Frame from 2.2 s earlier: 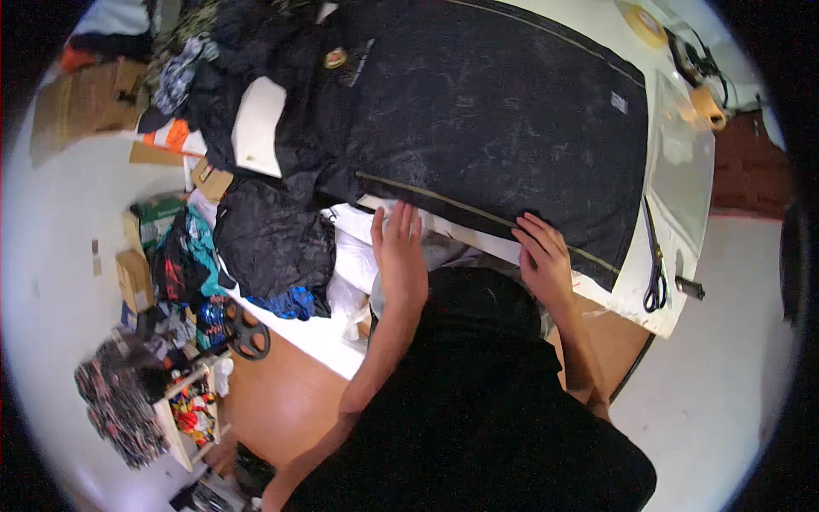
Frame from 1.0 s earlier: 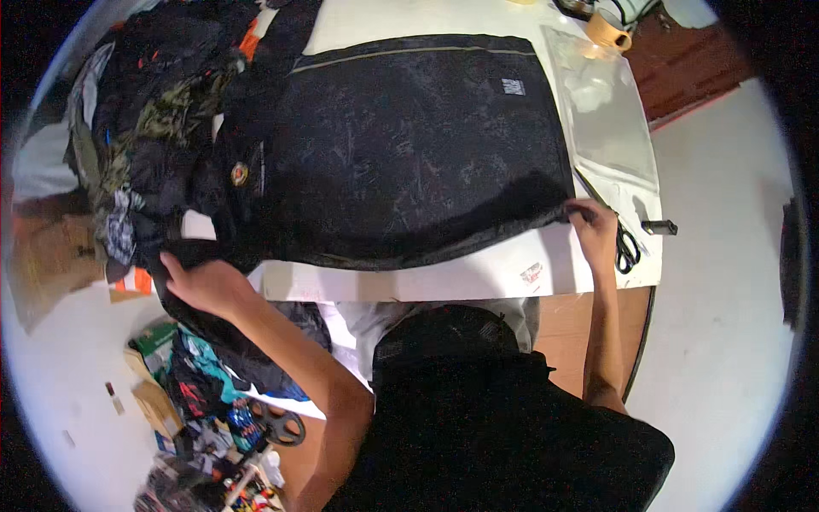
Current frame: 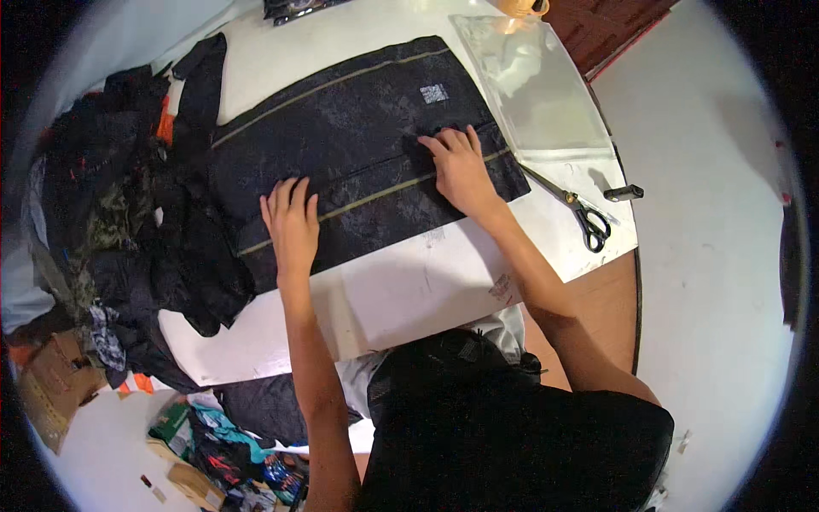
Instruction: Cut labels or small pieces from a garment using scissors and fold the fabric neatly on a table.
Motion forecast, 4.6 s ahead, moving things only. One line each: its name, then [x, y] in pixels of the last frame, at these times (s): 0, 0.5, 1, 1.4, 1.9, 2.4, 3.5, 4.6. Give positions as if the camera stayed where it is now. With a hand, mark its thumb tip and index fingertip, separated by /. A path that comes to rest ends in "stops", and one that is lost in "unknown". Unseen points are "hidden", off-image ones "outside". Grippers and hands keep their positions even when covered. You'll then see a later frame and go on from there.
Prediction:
black patterned long-sleeve shirt: [335, 166] [324, 166] [301, 172] [278, 187] [276, 191] [268, 189] [272, 178] [258, 187]
left hand: [310, 195]/[306, 181] [300, 193]/[294, 189] [350, 216]/[334, 196] [231, 320]/[202, 316] [188, 290]/[189, 295] [190, 296]/[180, 295] [189, 288]/[176, 293] [319, 221]/[301, 203]
right hand: [442, 162]/[425, 143] [443, 134]/[429, 125] [391, 187]/[383, 166] [258, 304]/[240, 292] [142, 100]/[147, 83] [291, 278]/[265, 247] [298, 212]/[289, 192] [331, 177]/[317, 158]

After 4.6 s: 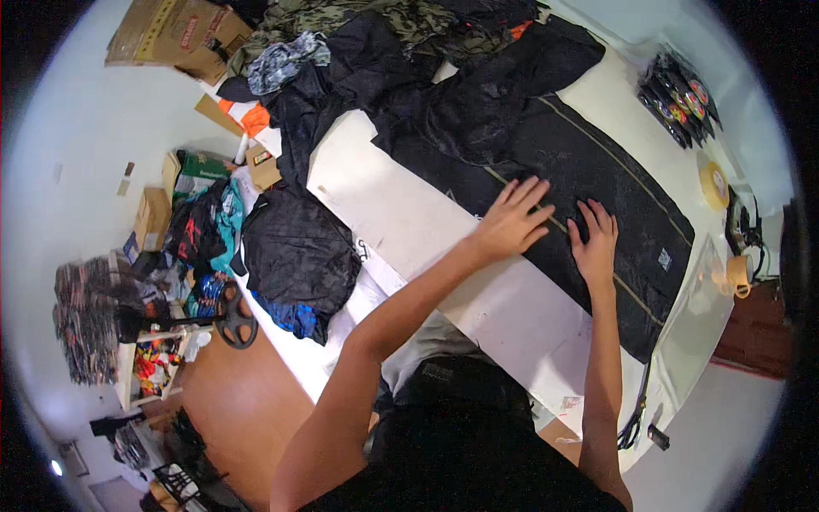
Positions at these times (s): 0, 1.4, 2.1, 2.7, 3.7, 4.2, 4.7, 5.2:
black patterned long-sleeve shirt: [544, 166] [536, 180] [538, 184] [540, 184] [559, 191] [572, 209] stops
left hand: [545, 234]/[550, 211] [383, 149]/[384, 145] [383, 159]/[376, 156] [375, 159]/[370, 151] [411, 188]/[395, 160] [523, 193]/[526, 185] [564, 259]/[577, 242] [503, 219]/[511, 186]
right hand: [574, 222]/[582, 203] [496, 238]/[490, 209] [492, 249]/[486, 220] [549, 252]/[557, 221] [581, 283]/[588, 256] [641, 289]/[644, 280] [583, 271]/[599, 253] [618, 292]/[646, 283]

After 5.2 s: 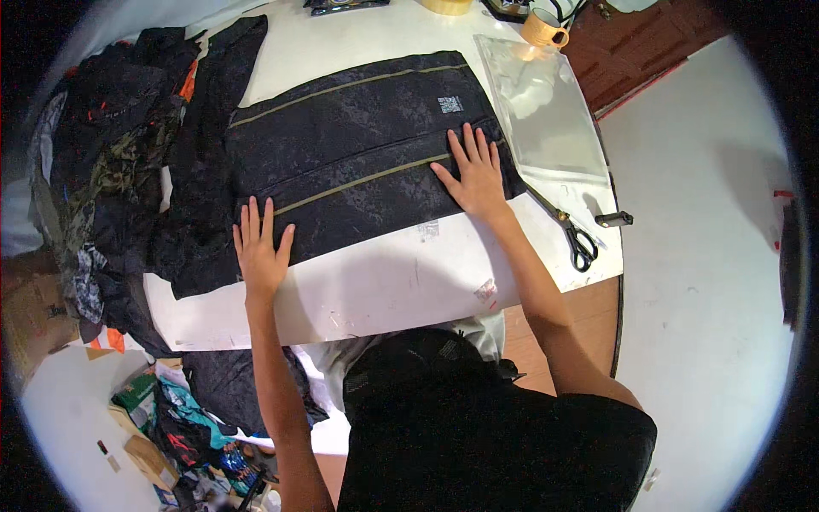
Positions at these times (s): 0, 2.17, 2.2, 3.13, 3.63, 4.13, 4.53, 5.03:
black patterned long-sleeve shirt: [335, 160] [273, 200] [273, 200] [294, 193] [304, 189] [295, 201] [300, 201] [290, 204]
left hand: [288, 227]/[268, 200] [207, 264]/[197, 261] [205, 264]/[196, 261] [213, 254]/[191, 256] [212, 257]/[188, 257] [210, 256]/[186, 256] [205, 258]/[175, 256] [186, 267]/[178, 260]
right hand: [435, 167]/[454, 132] [196, 167]/[189, 165] [193, 165]/[187, 161] [362, 111]/[358, 97] [349, 110]/[336, 97] [456, 36]/[453, 24] [451, 113]/[459, 111] [479, 53]/[469, 53]

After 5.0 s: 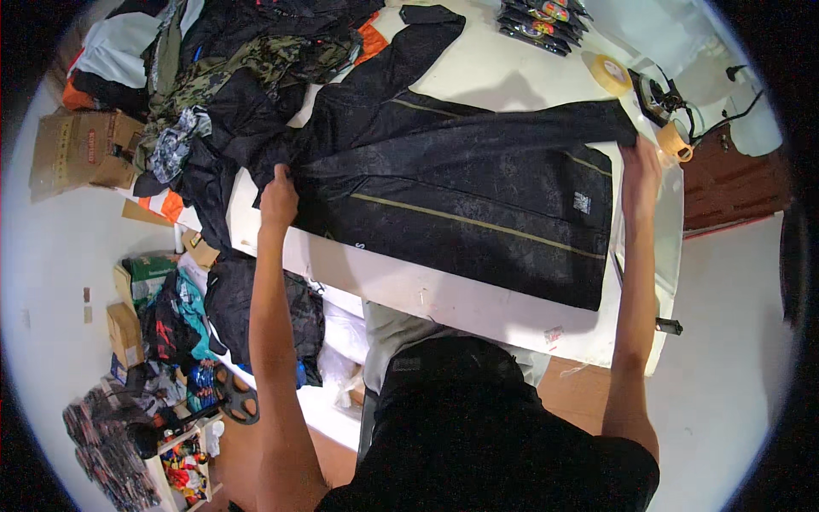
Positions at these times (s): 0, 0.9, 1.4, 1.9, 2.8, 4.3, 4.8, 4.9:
left hand: [291, 178]/[287, 168] [286, 187]/[291, 185] [290, 197]/[288, 193] [284, 207]/[281, 187] [397, 214]/[400, 198] [436, 237]/[452, 222] [421, 241]/[446, 226] [411, 238]/[440, 221]
right hand: [634, 144]/[626, 139] [597, 217]/[598, 210] [595, 234]/[596, 227] [588, 256]/[592, 246] [539, 245]/[546, 228] [545, 271]/[550, 230] [556, 276]/[564, 242] [526, 268]/[542, 236]

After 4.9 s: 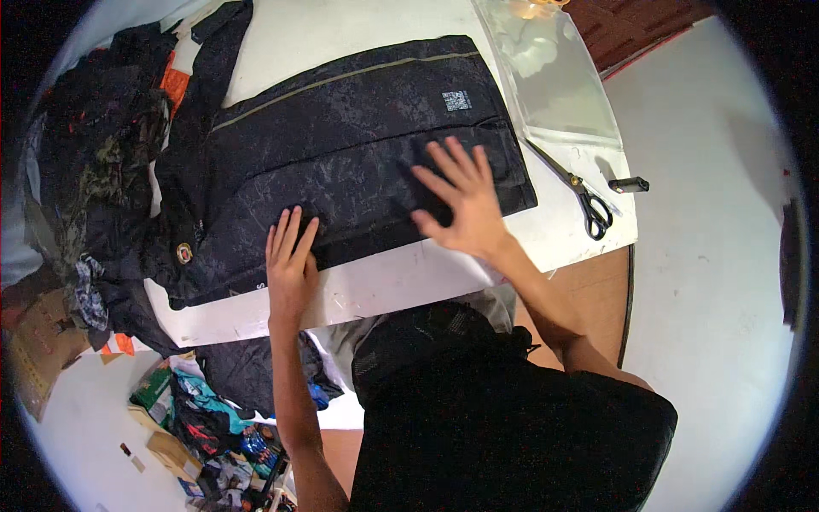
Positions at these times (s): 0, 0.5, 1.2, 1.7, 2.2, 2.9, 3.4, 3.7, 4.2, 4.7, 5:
black patterned long-sleeve shirt: [326, 166] [326, 166] [326, 166] [305, 174] [283, 178] [298, 185] [302, 177] [305, 198] [331, 193] stops
left hand: [299, 255]/[313, 222] [225, 289]/[204, 254] [221, 208]/[191, 204] [172, 228]/[161, 224] [182, 213]/[165, 210] [173, 169]/[156, 172] [153, 163]/[143, 168] [147, 210]/[144, 206] [261, 192]/[259, 169] [261, 212]/[263, 193] [263, 221]/[267, 201]
right hand: [423, 214]/[421, 171] [417, 185]/[435, 139] [381, 182]/[388, 136] [388, 184]/[392, 138] [387, 187]/[391, 140] [412, 71]/[392, 50] [435, 69]/[437, 55] [478, 127]/[475, 106] [500, 168]/[500, 157] [505, 181]/[504, 165] [512, 187]/[508, 170]

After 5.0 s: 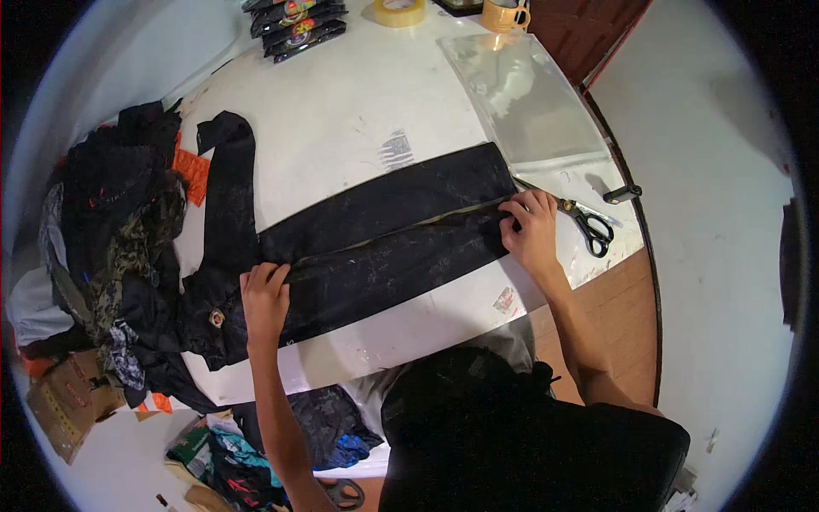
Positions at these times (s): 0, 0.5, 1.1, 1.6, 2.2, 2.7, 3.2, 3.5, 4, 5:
black patterned long-sleeve shirt: [348, 253] [322, 269] [306, 279] [293, 284] [271, 286] [299, 272] [313, 269] [313, 269] [313, 273] [300, 283]
left hand: [284, 284]/[286, 265] [317, 276]/[308, 263] [219, 301]/[196, 293] [222, 294]/[215, 291] [223, 314]/[211, 295] [219, 279]/[206, 268] [230, 275]/[205, 265] [230, 278]/[208, 265] [337, 270]/[330, 261] [351, 263]/[342, 252]
right hand: [511, 220]/[504, 204] [388, 223]/[381, 209] [240, 199]/[210, 207] [249, 226]/[244, 216] [329, 429]/[281, 411] [322, 399]/[295, 390] [354, 250]/[318, 231] [439, 260]/[404, 224] [374, 256]/[369, 250] [377, 250]/[370, 238]

